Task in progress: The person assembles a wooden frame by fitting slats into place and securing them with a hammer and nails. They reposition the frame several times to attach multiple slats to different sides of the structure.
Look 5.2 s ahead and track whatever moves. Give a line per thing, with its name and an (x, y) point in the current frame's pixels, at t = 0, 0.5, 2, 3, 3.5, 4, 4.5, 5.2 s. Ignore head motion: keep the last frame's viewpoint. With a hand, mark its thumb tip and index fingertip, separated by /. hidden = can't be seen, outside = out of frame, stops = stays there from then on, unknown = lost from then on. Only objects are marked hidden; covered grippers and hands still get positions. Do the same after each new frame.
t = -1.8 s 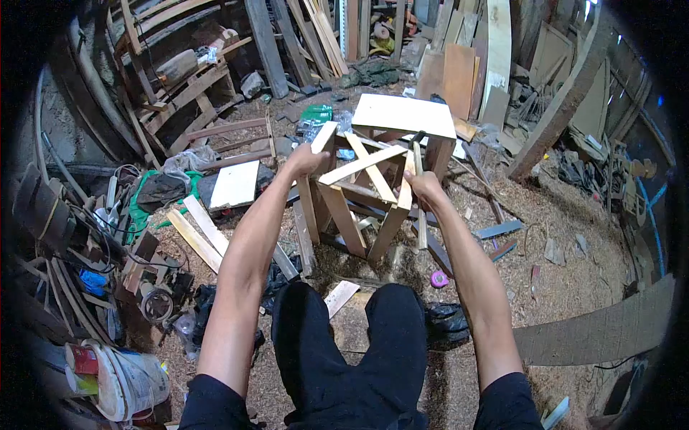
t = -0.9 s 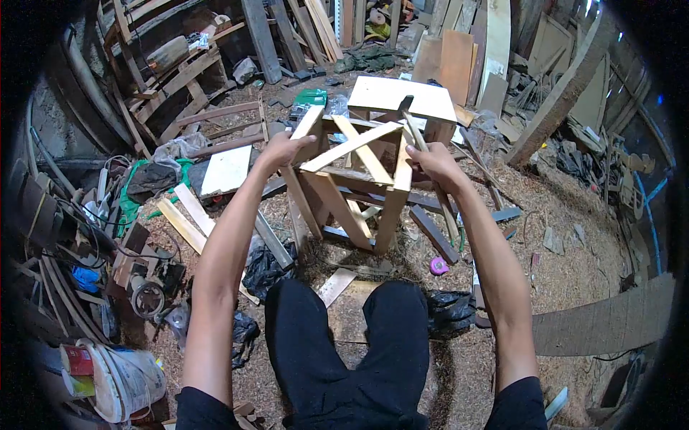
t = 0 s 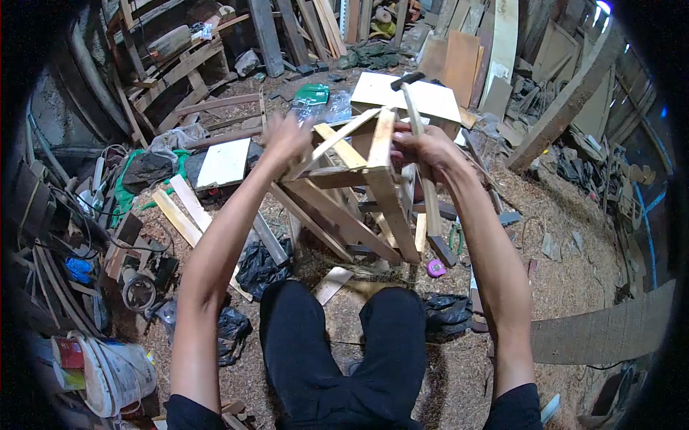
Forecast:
wooden frame with cross braces and white panel: (350, 188) (339, 184) (354, 220) (354, 205) (353, 198) stops
hammer with long wooden handle: (423, 159) (432, 210) (430, 227) (439, 205) (437, 208) (440, 221) (439, 223) (441, 232)
left hand: (319, 122)/(302, 124) (325, 112)/(316, 134) (284, 171)/(296, 184) (279, 172)/(289, 182) (279, 180)/(278, 191) (287, 180)/(274, 183) (271, 183)/(287, 189) (286, 185)/(273, 182)
right hand: (396, 135)/(390, 130) (421, 201)/(423, 209) (418, 211)/(416, 215) (429, 185)/(424, 190) (426, 188)/(421, 196) (425, 207)/(425, 209) (428, 208)/(427, 210) (431, 215)/(432, 208)

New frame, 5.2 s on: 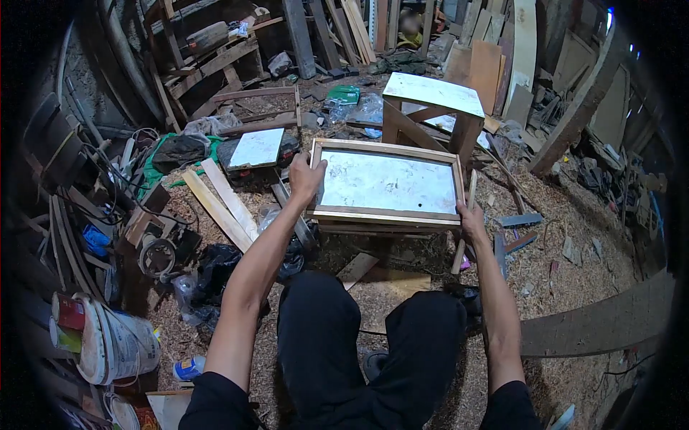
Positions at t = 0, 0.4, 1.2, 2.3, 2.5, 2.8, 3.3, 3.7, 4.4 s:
wooden frame with cross braces and white panel: (386, 186) (386, 183) (375, 157) stops
hammer with long wooden handle: (467, 217) (466, 213) (460, 143) (434, 118) (355, 128) (282, 214) (238, 275) (229, 276) (249, 196)
left hand: (322, 159)/(309, 157) (328, 171)/(318, 167) (391, 142)/(407, 125) (343, 134)/(342, 125) (287, 145)/(284, 139) (220, 235)/(216, 233) (216, 283)/(214, 280) (218, 281)/(215, 279) (220, 185)/(226, 182)
right hand: (458, 199)/(458, 195) (456, 196)/(458, 192) (441, 116)/(443, 122) (424, 122)/(428, 105) (337, 135)/(343, 127) (263, 218)/(266, 213) (228, 278)/(231, 273) (223, 278)/(224, 275) (228, 186)/(231, 182)

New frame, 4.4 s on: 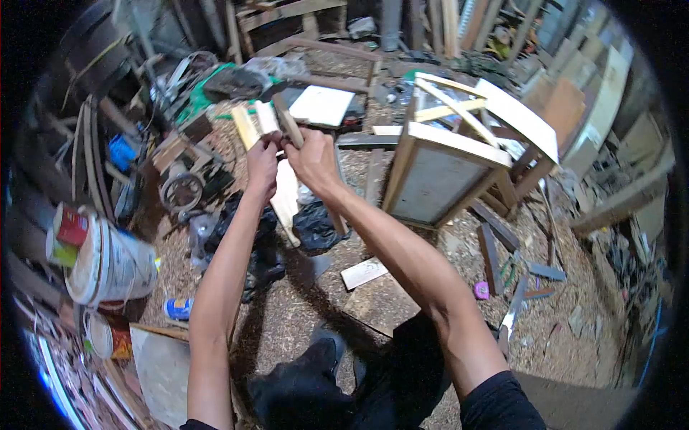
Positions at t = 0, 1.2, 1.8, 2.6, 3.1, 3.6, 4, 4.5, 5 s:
hammer with long wooden handle: (309, 161) (520, 197) (524, 208) (533, 220) (530, 218) (532, 210) (528, 226) (538, 209) (532, 221)
left hand: (277, 136)/(284, 135) (491, 149)/(487, 145) (486, 149)/(483, 144) (488, 155)/(484, 149) (485, 153)/(483, 145) (486, 152)/(481, 146) (481, 140)/(480, 138) (474, 139)/(460, 142) (468, 147)/(462, 144)
right hand: (288, 142)/(293, 138) (504, 160)/(505, 171) (514, 174)/(521, 181) (529, 198)/(521, 188) (521, 198)/(523, 178) (524, 196)/(525, 175) (521, 205)/(525, 185) (530, 192)/(531, 170) (524, 195)/(525, 173)

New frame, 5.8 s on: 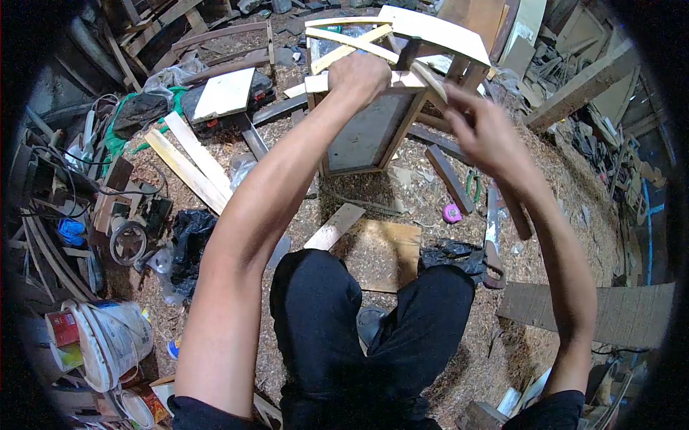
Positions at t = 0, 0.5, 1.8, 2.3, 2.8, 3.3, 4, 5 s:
hammer with long wooden handle: (476, 133) (476, 118) (480, 120) (490, 105) (500, 94) (492, 93) (484, 123) (469, 136)
right hand: (457, 107)/(451, 81) (456, 101)/(453, 70) (456, 85)/(456, 62) (455, 78)/(449, 64) (469, 81)/(456, 71) (463, 73)/(457, 56) (460, 101)/(456, 81) (448, 115)/(446, 93)

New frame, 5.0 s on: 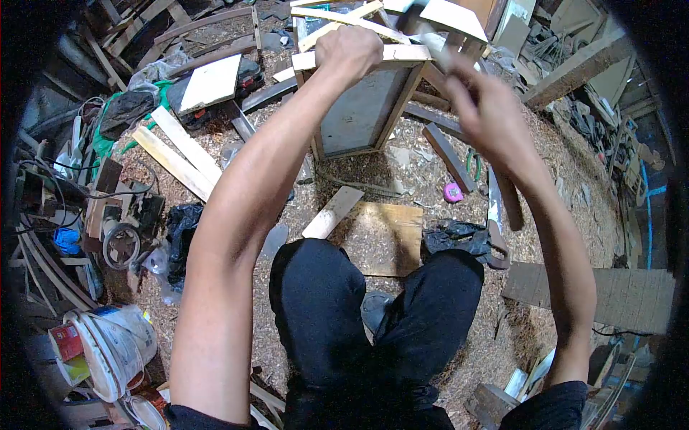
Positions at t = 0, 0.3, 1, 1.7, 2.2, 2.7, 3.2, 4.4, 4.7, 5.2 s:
hammer with long wooden handle: (476, 110) (471, 117) (478, 114) (492, 93) (475, 113) (465, 116) (478, 114) (417, 129) (428, 124) (431, 140)
left hand: (367, 56)/(359, 55) (366, 54)/(359, 54) (366, 50)/(358, 49) (365, 53)/(359, 51) (366, 47)/(359, 46) (368, 42)/(356, 45) (361, 31)/(347, 39) (357, 75)/(352, 46) (359, 76)/(352, 47) (374, 71)/(360, 42)
right hand: (453, 87)/(449, 64) (443, 95)/(441, 74) (445, 82)/(441, 58) (456, 58)/(455, 40) (440, 82)/(436, 57) (444, 91)/(440, 68) (457, 94)/(459, 74) (409, 122)/(412, 108) (421, 116)/(420, 107) (420, 138)/(421, 121)

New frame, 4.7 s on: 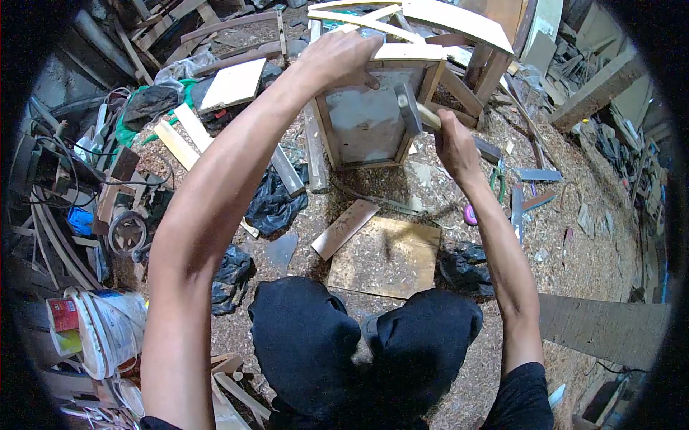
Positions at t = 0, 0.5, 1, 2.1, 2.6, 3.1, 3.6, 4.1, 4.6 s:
wooden frame with cross braces and white panel: (374, 92) (370, 88) (368, 87) (359, 86) (372, 121) (378, 121) (388, 120) stops
hammer with long wooden handle: (448, 134) (450, 152) (477, 111) (467, 178) (485, 163) (477, 159) (481, 167) (505, 155) (503, 150)
left hand: (375, 79)/(367, 49) (388, 73)/(375, 43) (402, 69)/(367, 53) outside/(253, 40) (256, 72)/(280, 85) (289, 57)/(301, 81) (311, 58)/(302, 77) (317, 57)/(307, 72) (316, 58)/(308, 74)
right hand: (441, 126)/(440, 116) (438, 149)/(439, 130) (456, 80)/(459, 73) (482, 145)/(465, 150) (479, 139)/(475, 141) (474, 126)/(465, 134) (481, 133)/(472, 141) (500, 138)/(504, 147) (494, 134)/(499, 138)

